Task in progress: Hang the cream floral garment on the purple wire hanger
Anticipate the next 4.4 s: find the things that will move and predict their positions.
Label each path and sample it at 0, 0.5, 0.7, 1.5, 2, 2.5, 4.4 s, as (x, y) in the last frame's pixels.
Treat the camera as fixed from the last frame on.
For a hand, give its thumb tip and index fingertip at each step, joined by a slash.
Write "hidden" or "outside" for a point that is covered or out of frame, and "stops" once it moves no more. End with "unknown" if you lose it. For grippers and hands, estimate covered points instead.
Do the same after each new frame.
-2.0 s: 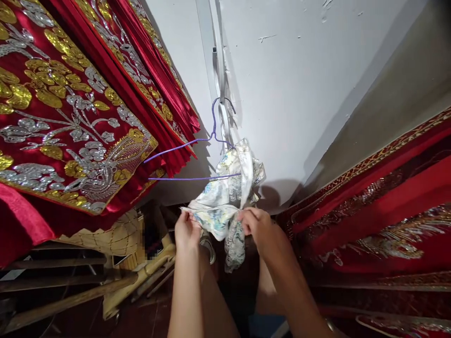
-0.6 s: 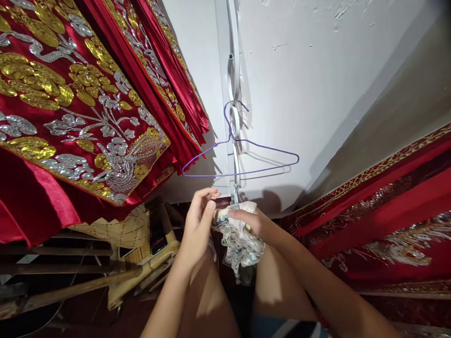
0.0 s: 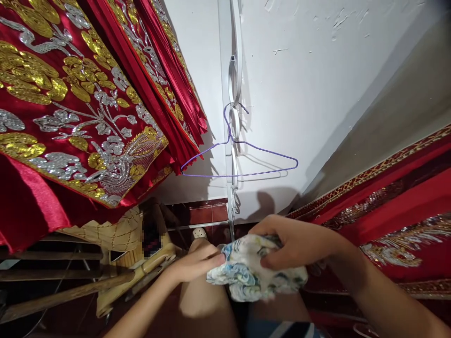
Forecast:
cream floral garment: (250, 269) (229, 216) (230, 216) (236, 216) (258, 202) (242, 202) (226, 205)
left hand: (227, 255)/(211, 268) (193, 203)/(194, 210) (193, 200)/(190, 211) (200, 159)/(201, 165) (194, 154)/(193, 160) (200, 163)/(199, 157) (238, 225)/(228, 213)
right hand: (266, 262)/(262, 264) (254, 182)/(249, 175) (256, 182)/(260, 189) (282, 185)/(290, 157) (302, 168)/(296, 186) unknown

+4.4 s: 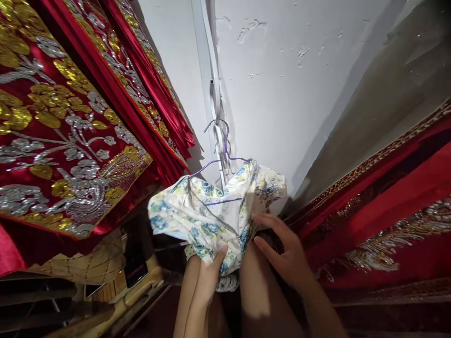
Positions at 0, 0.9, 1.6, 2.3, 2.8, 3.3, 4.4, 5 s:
cream floral garment: (215, 221) (200, 229) (229, 206) (221, 210) (231, 213) (233, 204) (244, 276) (208, 236)
left hand: (227, 243)/(217, 229) (227, 256)/(219, 244) (240, 259)/(242, 260) (237, 252)/(239, 262) (232, 188)/(233, 190) unknown

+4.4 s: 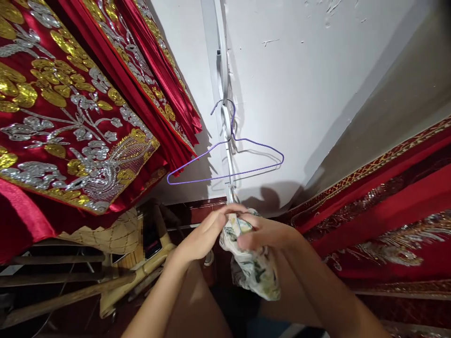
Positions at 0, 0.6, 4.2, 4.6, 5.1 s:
cream floral garment: (248, 258) (215, 220) (209, 211) (205, 213) (216, 210)
left hand: (228, 217)/(243, 219) (174, 212)/(175, 211) (214, 238)/(213, 226) (220, 248)/(223, 237) (215, 244)/(213, 241)

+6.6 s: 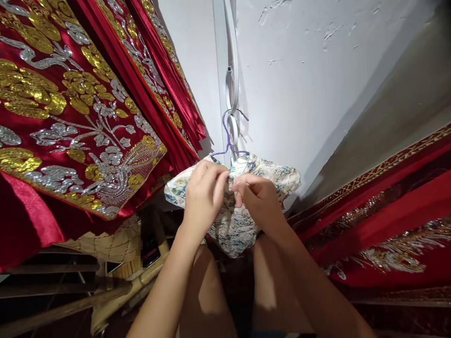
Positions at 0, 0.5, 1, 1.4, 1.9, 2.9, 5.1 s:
cream floral garment: (231, 207) (228, 199) (250, 194) (248, 217) (244, 257) (226, 222) (187, 273)
purple wire hanger: (230, 151) (230, 151) (230, 151) (230, 151) (230, 151) (230, 151) (181, 226)
left hand: (223, 173)/(228, 173) (212, 168)/(216, 170) unknown
right hand: (237, 183)/(236, 199) (237, 187)/(243, 203) (245, 221)/(250, 235) (270, 228)/(270, 241) (238, 239)/(228, 241) (258, 191)/(266, 196) (247, 230)/(237, 194)

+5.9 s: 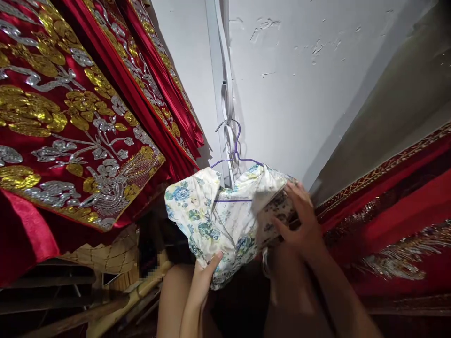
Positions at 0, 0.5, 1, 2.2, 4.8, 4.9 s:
cream floral garment: (225, 218) (212, 223) (212, 227) (220, 209) (246, 301) (260, 302)
left hand: (221, 250)/(214, 237) (229, 258)/(221, 243) (225, 258)/(218, 247) (251, 257)/(254, 261) (243, 270)/(254, 267) (253, 302)/(239, 297)
right hand: (271, 217)/(278, 189) (243, 255)/(251, 271) (250, 257)/(250, 270) (261, 238)/(262, 249) (246, 291)/(247, 292) (257, 302)/(267, 289)

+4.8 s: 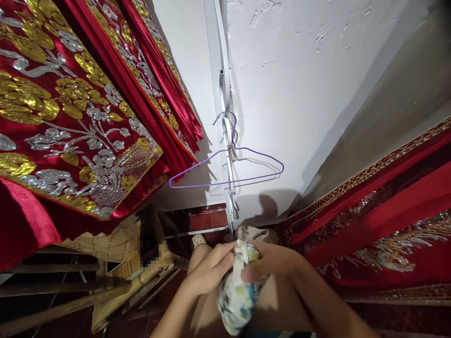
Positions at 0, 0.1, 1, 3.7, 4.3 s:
cream floral garment: (240, 286) (254, 288) (223, 212) (215, 261) (216, 222)
purple wire hanger: (229, 162) (229, 162) (229, 162) (193, 221) (230, 163)
left hand: (238, 258)/(249, 256) (247, 288)/(235, 284) (176, 176)/(176, 182) unknown
right hand: (239, 277)/(241, 279) (250, 287)/(260, 276) (259, 191)/(265, 193) outside/(247, 268) (250, 261)/(246, 269)

